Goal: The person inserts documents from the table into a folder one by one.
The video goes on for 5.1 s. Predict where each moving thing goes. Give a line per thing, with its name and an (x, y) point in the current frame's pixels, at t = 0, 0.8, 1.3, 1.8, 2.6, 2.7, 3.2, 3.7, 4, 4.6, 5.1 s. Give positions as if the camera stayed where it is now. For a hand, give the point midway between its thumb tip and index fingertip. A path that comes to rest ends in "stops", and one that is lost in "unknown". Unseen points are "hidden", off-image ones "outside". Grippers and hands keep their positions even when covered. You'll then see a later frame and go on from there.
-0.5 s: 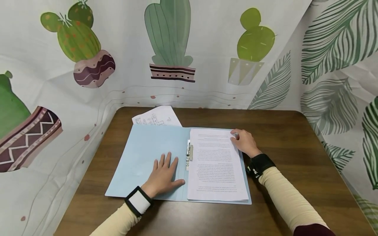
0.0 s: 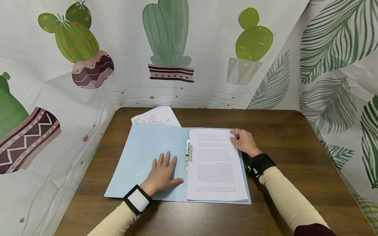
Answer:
white sheet with technical drawing: (157, 119) (157, 119) (157, 119) (157, 119) (162, 118) (162, 118) (158, 118) (158, 117) (159, 115) (161, 111) (161, 100)
left hand: (176, 168) (153, 122) (148, 114) (147, 111) (150, 114) (149, 113) (145, 111) (144, 110) (145, 103) (149, 89) (146, 73)
right hand: (228, 135) (231, 136) (231, 138) (230, 144) (234, 151) stops

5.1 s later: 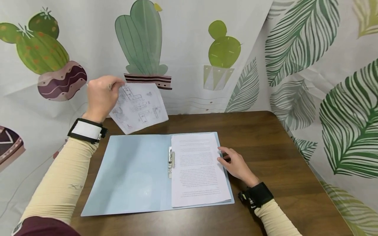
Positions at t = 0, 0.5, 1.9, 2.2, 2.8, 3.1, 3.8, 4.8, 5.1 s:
white sheet with technical drawing: (139, 108) (153, 100) (191, 126) (199, 128) (212, 132) (217, 139) (218, 149) (203, 162) (197, 165)
left hand: (121, 81) (132, 78) (168, 95) (166, 96) (156, 121) (155, 141) (158, 167) unknown
right hand: (215, 154) (215, 145) (214, 130) (221, 132) (231, 138) (235, 144) (237, 153) (222, 162) (217, 165)

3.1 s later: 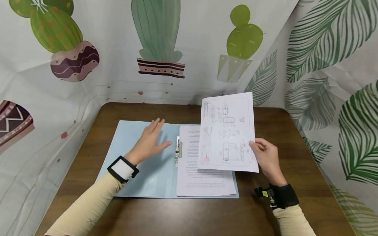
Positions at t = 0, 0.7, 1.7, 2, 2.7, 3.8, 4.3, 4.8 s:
white sheet with technical drawing: (227, 134) (228, 143) (211, 155) (206, 158) stops
left hand: (165, 131) (166, 157) unknown
right hand: (247, 140) (247, 149) (230, 157) (225, 160) (224, 163) (223, 164) (223, 162) (224, 160)

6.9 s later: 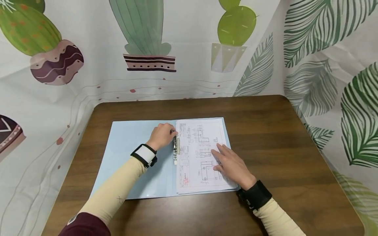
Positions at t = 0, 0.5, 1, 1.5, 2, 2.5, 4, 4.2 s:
left hand: (174, 133) (174, 134) (174, 146) (172, 154) (174, 151) (175, 151) (171, 152) (162, 149)

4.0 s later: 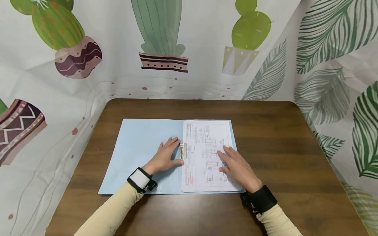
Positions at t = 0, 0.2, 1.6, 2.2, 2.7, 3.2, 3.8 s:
light blue folder with metal clip: (175, 155) (175, 155) (178, 155) (201, 153) (206, 153) (208, 156) (208, 156)
left hand: (179, 150) (170, 146) (125, 129) (189, 136) (199, 145) (202, 151) (204, 151)

